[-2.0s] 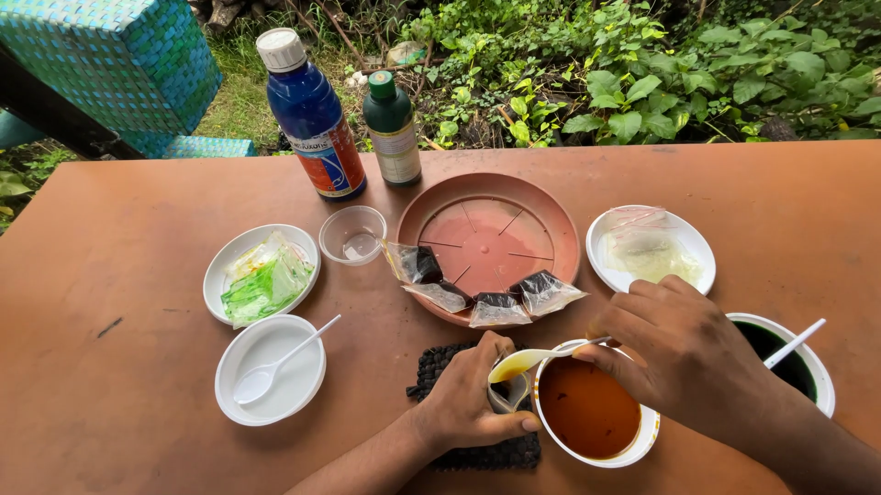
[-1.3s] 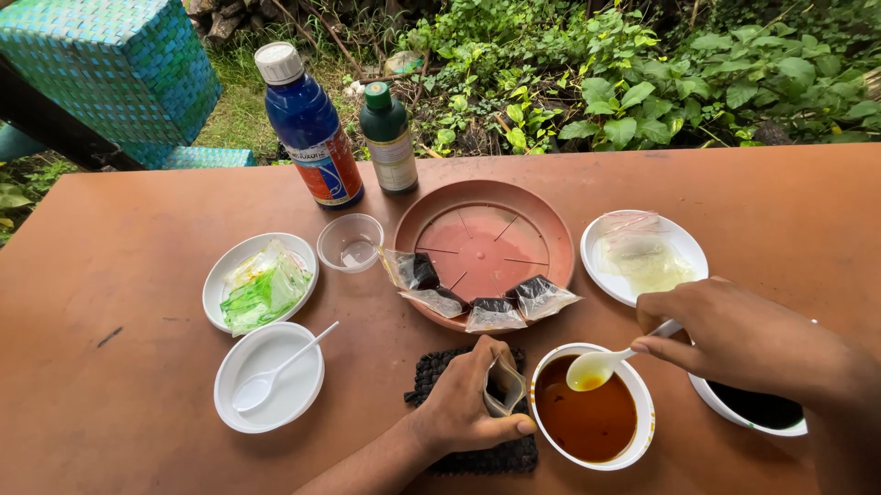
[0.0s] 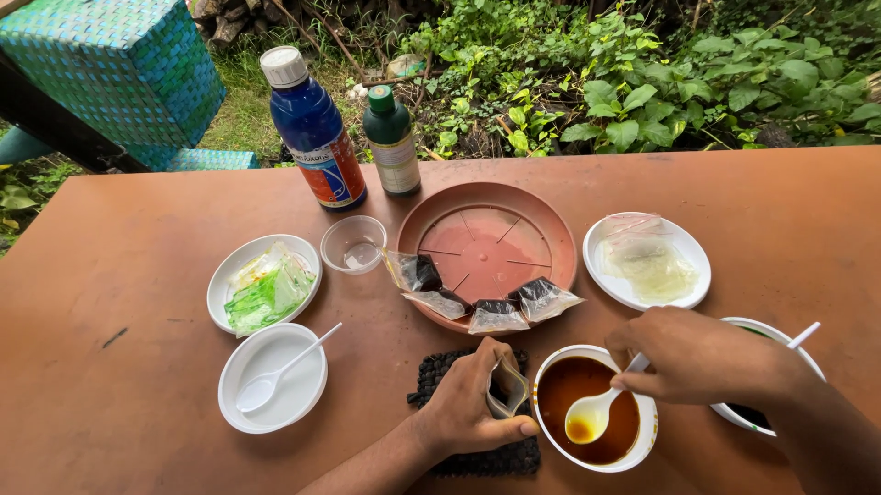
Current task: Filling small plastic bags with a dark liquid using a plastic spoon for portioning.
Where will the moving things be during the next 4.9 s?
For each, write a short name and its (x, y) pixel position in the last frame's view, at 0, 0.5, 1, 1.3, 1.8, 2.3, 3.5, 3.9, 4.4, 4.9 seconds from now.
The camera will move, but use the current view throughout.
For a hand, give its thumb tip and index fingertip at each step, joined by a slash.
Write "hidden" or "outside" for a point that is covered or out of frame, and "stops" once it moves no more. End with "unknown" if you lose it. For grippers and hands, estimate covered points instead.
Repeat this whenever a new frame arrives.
white plastic spoon with yellow stain: (611, 395) (593, 343) (549, 357) (551, 361) (626, 365) (610, 376) (613, 353) (569, 342) (554, 356) (548, 369)
left hand: (535, 430)/(507, 375) (534, 428)/(508, 374) (535, 428)/(509, 374) (535, 429)/(506, 375) (536, 430)/(508, 374) (534, 430)/(507, 375) (535, 428)/(508, 375) (534, 424)/(518, 356) (533, 427)/(519, 360) (534, 427)/(507, 374)
right hand: (618, 386)/(638, 382) (609, 335)/(625, 341) (579, 351)/(600, 349) (580, 355)/(596, 349) (638, 358)/(666, 357) (634, 359)/(654, 373) (636, 334)/(659, 348) (604, 335)/(608, 341) (591, 350)/(597, 352) (589, 360)/(600, 365)

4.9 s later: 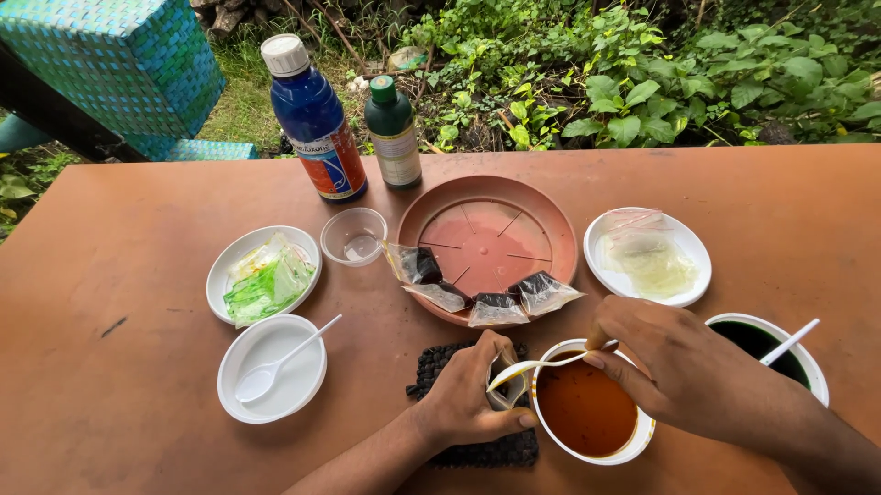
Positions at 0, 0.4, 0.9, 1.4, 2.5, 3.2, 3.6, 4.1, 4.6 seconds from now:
white plastic spoon with yellow stain: (549, 363) (601, 341) (613, 372) (601, 398) (607, 339) (555, 348) (554, 353) (639, 369) (621, 372)
right hand: (591, 354)/(601, 359) (633, 335)/(649, 341) (636, 353)/(660, 364) (626, 376)/(637, 384) (645, 329)/(651, 333) (596, 348)/(607, 343) (597, 351)/(608, 347) (653, 357)/(682, 364) (657, 350)/(677, 364)

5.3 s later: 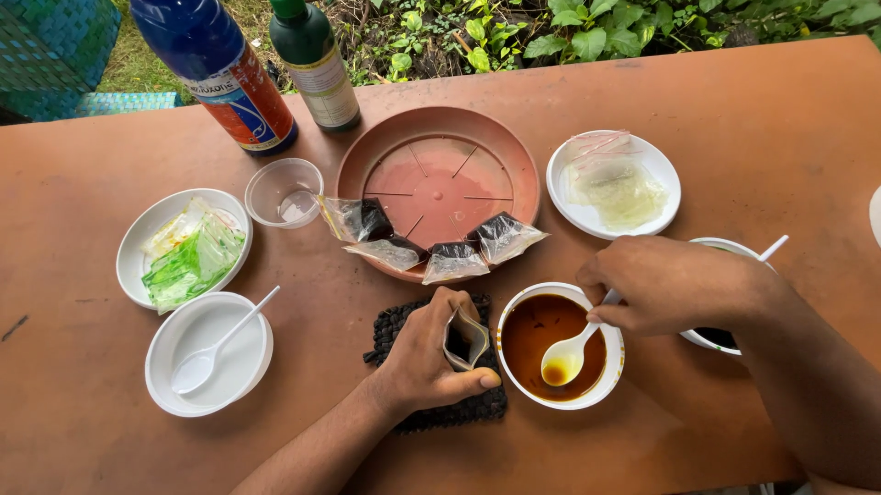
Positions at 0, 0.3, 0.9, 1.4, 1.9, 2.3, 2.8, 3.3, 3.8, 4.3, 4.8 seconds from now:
white plastic spoon with yellow stain: (585, 334) (587, 311) (525, 291) (505, 313) (598, 312) (558, 353) stops
small clear zip bag of dark liquid: (465, 338) (464, 338) (466, 344) (467, 344) (459, 337) (485, 349) (522, 326) (542, 317) (547, 314) (485, 327) (468, 331)
left hand: (494, 381)/(472, 321) (493, 382)/(470, 327) (496, 379)/(476, 306) (495, 382)/(471, 324) (492, 379)/(469, 314) (544, 383)/(477, 312) (481, 410)/(414, 319) (461, 416)/(418, 351) (446, 426)/(398, 355) (519, 390)/(452, 294) (500, 353)/(465, 313)
right hand: (598, 316)/(615, 317) (604, 294)/(645, 294) (559, 284)/(572, 279) (550, 302)/(576, 297) (613, 301)/(645, 302) (524, 380)/(518, 346) (544, 327)/(569, 338) (573, 319)/(589, 331) (574, 316)/(593, 326) (504, 332)/(526, 345) (483, 352)/(508, 361)

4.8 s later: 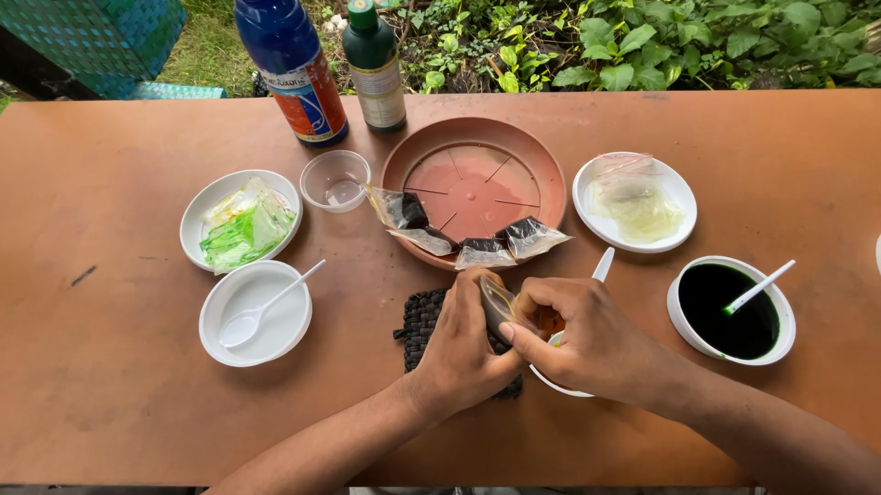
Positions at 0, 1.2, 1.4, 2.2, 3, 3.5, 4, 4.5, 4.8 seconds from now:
white plastic spoon with yellow stain: (597, 274) (588, 326) (598, 312) (615, 293) (601, 302) (571, 305) (566, 307) (565, 329) (599, 315)
small clear zip bag of dark liquid: (497, 311) (498, 324) (494, 326) (481, 330) (487, 327) stops
left hand: (524, 333)/(496, 296) (528, 354)/(509, 314) (524, 354)/(501, 308) (510, 358)/(486, 316) (515, 355)/(489, 312) (509, 354)/(483, 315) stops
right hand: (510, 329)/(532, 338) (614, 321)/(634, 315) (623, 309)/(634, 307) (636, 287)/(655, 295) (627, 297)/(642, 302) (598, 297)/(609, 305) (593, 299)/(600, 306) (587, 315)/(603, 320) (623, 301)/(635, 308)

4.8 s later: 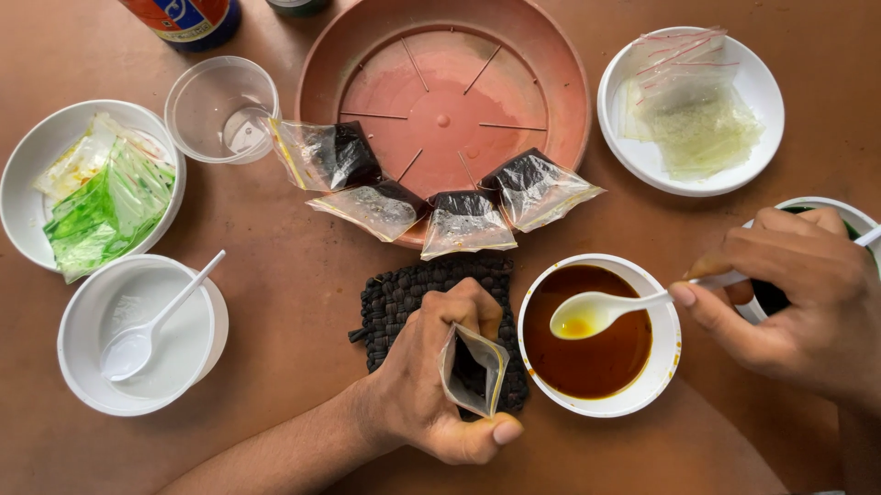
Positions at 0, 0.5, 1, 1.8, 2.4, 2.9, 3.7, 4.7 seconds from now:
white plastic spoon with yellow stain: (637, 302) (614, 298) (628, 305) (603, 316) (575, 352) (600, 330) (628, 304) (657, 312)
left hand: (515, 431)/(472, 342) (523, 423)/(477, 337) (525, 413)/(484, 330) (522, 414)/(485, 329) (520, 416)/(480, 325) (523, 416)/(485, 320) (527, 419)/(481, 339) (526, 416)/(490, 328)
right hand: (676, 283)/(693, 293) (651, 284)/(684, 297) (663, 293)/(685, 297) (646, 301)/(674, 301) (648, 353)/(657, 311) unknown

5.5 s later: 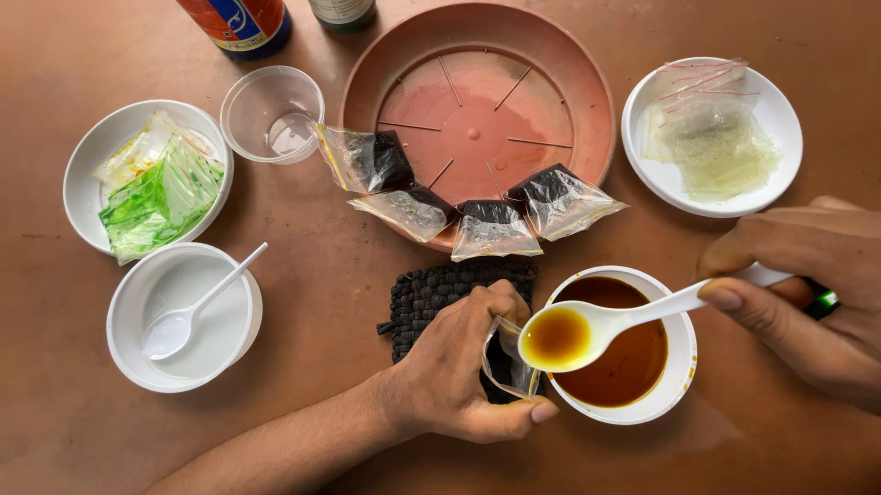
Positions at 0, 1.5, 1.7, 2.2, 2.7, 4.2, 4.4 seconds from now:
white plastic spoon with yellow stain: (647, 312) (606, 362) (601, 363) (690, 314) (673, 297) (660, 328) (676, 312)
right hand: (708, 289)/(708, 299) (702, 360)/(698, 318) (684, 363)/(686, 322) (754, 291)/(755, 294) (724, 266)/(740, 283) (694, 300)/(707, 313) (736, 272)/(743, 294)

